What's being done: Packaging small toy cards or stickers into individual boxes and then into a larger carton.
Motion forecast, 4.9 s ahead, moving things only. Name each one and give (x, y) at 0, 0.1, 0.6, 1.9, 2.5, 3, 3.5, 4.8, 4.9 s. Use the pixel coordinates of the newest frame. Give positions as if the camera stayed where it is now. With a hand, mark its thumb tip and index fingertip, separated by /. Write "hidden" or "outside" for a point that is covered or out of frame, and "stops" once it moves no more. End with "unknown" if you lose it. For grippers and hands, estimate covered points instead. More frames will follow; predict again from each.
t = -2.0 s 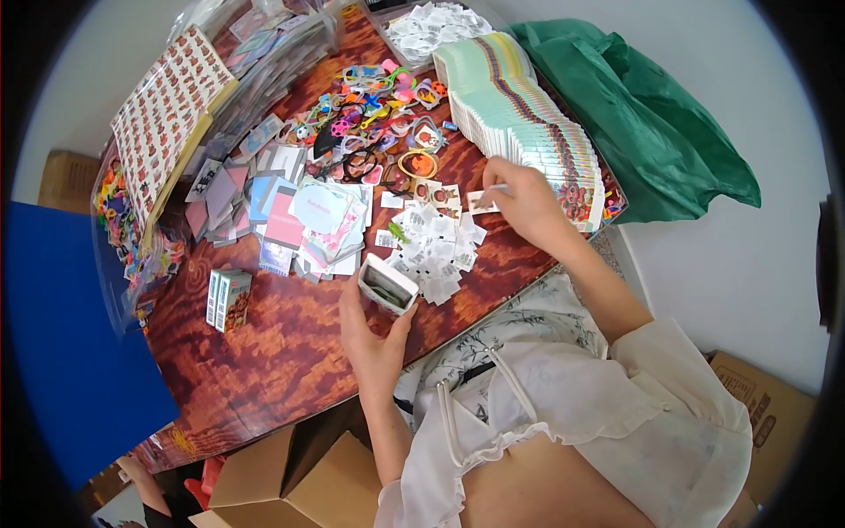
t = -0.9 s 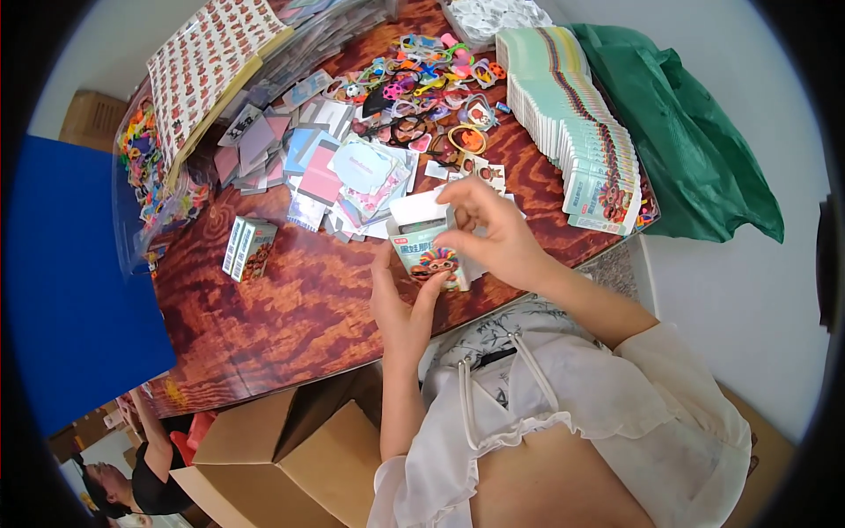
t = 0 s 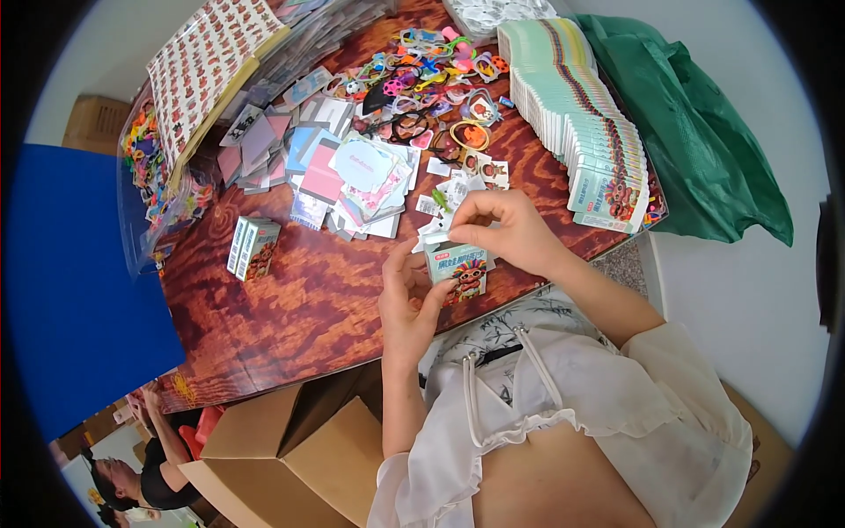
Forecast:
mint-green cartoon toy box: (457, 268) (458, 271) (457, 274) (263, 252) (266, 260) stops
mint-green cartoon toy box: (607, 201) (607, 201) (607, 201) (607, 201) (604, 201) (601, 199) (484, 318) (423, 284) (428, 287)
left hand: (449, 281)/(411, 239) (450, 284)/(413, 240) (445, 281)/(418, 232) (274, 265)/(225, 239) (257, 259)/(198, 257) (382, 275)/(344, 237) (493, 335)/(488, 262) (416, 301)/(375, 265) (418, 303)/(380, 270)
right hand: (454, 242)/(454, 233) (456, 237)/(455, 232) (465, 247)/(453, 239) outside (593, 221)/(599, 197) (623, 205)/(634, 194) (498, 295)/(489, 275) (418, 269)/(409, 229) (422, 273)/(406, 226)

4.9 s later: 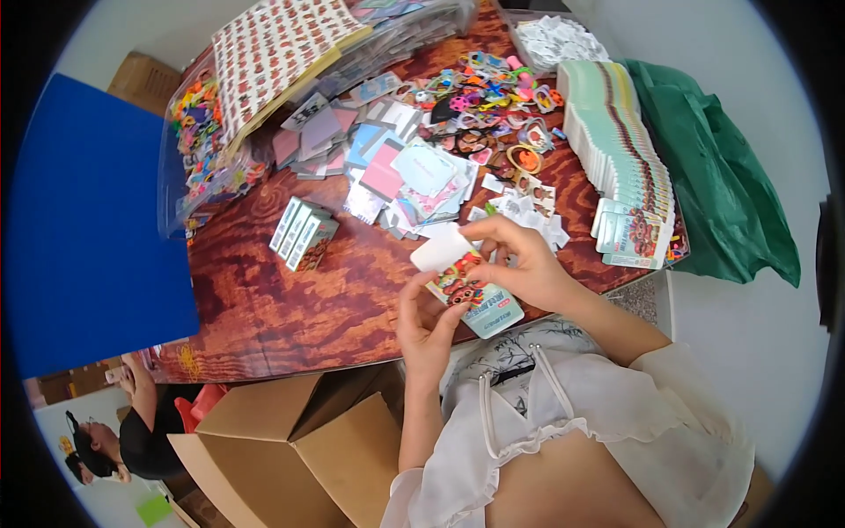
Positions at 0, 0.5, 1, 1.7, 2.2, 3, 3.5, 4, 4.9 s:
mint-green cartoon toy box: (474, 290) (485, 300) (477, 298) (475, 299) (408, 271) (414, 269) (436, 263) (441, 254) (448, 254)
pale blue card packet: (424, 169) (424, 169) (424, 169) (424, 169) (424, 169) (446, 207) (440, 239) hidden hidden
small orange toy: (527, 158) (527, 158) (527, 158) (527, 158) (527, 158) (527, 158) (527, 158) (524, 162) (471, 227)
left hand: (459, 306)/(428, 269) (465, 306)/(441, 268) (465, 304)/(423, 257) (462, 303)/(438, 260) (447, 290)/(384, 240) (429, 290)/(386, 256) (449, 281)/(410, 242) (446, 283)/(411, 244) (453, 278)/(419, 240)
right hand: (471, 276)/(462, 230) (485, 276)/(478, 252) (474, 278)/(472, 268) (492, 281)/(475, 272) (437, 245)/(433, 240) (464, 186)/(465, 194) (442, 243)/(432, 210) (530, 156)/(534, 154) (469, 229)/(468, 218)

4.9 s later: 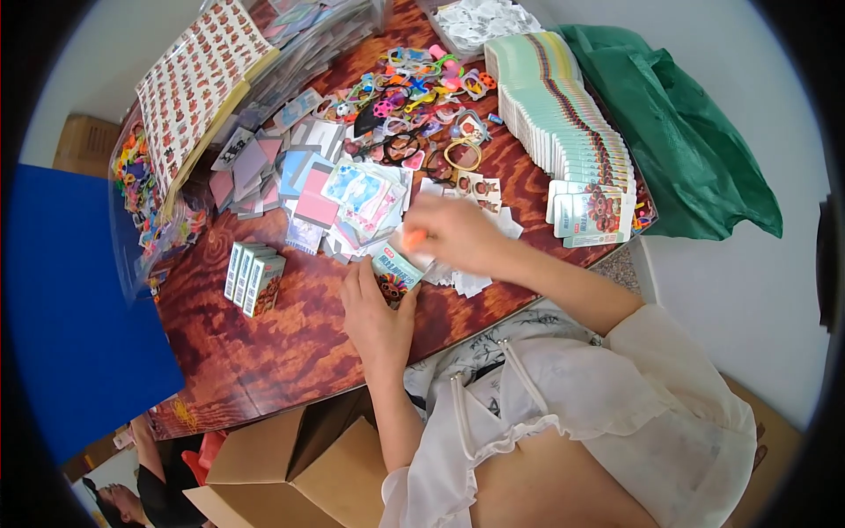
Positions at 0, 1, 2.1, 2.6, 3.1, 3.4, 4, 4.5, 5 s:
mint-green cartoon toy box: (395, 272) (401, 273) (389, 271) (387, 278) (380, 280) (387, 279) (388, 280) (389, 281) (399, 279)
yellow ring band: (462, 154) (413, 245) hidden hidden hidden hidden hidden hidden hidden
right hand: (415, 239)/(412, 227) (415, 236)/(417, 229) (487, 214)/(496, 206) (489, 192)/(492, 182) (503, 176)/(507, 174) (481, 208)/(472, 196) (489, 218)/(479, 206) (487, 204)/(486, 200) (490, 184)/(490, 180)

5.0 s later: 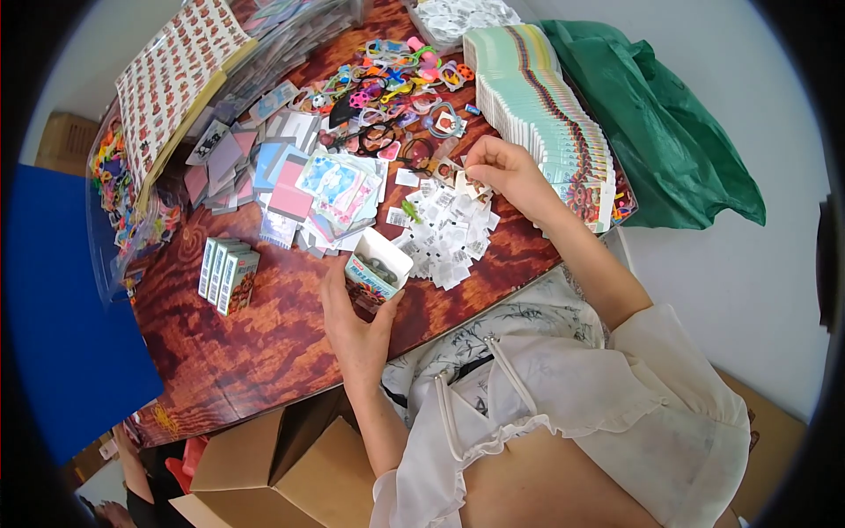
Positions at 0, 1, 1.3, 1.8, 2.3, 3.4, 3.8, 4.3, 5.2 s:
mint-green cartoon toy box: (375, 273) (383, 271) (381, 270) (377, 273) (383, 270) (389, 268) (387, 271) (344, 272) (421, 252)
small white label and sticker: hidden hidden hidden hidden (474, 199) (440, 181) (391, 242) hidden hidden
left hand: (394, 296)/(345, 260) (396, 297)/(350, 261) (398, 297)/(348, 261) (394, 297)/(345, 261) (395, 296)/(348, 261) (402, 296)/(358, 260) (407, 291)/(365, 265) (380, 278)/(326, 272) (405, 266)/(377, 240)
right hand: (467, 174)/(468, 171) (471, 203)/(459, 191) (468, 204)/(456, 195) (465, 205)/(457, 203) (466, 187)/(465, 184) (438, 173)/(434, 171) (391, 238)/(387, 228) (361, 272)/(354, 250) (424, 200)/(413, 197)

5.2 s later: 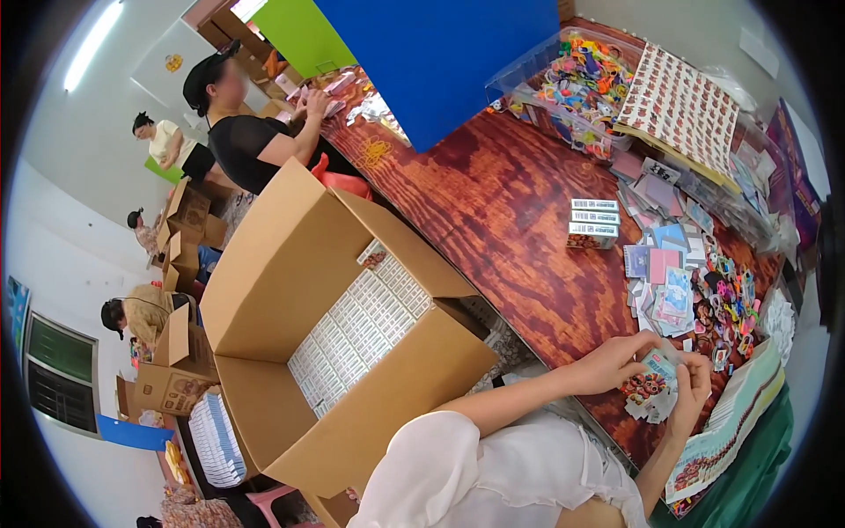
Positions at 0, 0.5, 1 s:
left hand: (644, 372)/(659, 345) (643, 371)/(660, 337) (634, 363)/(654, 323)
right hand: (683, 366)/(685, 358) (675, 360)/(678, 359) (664, 360)/(666, 356)

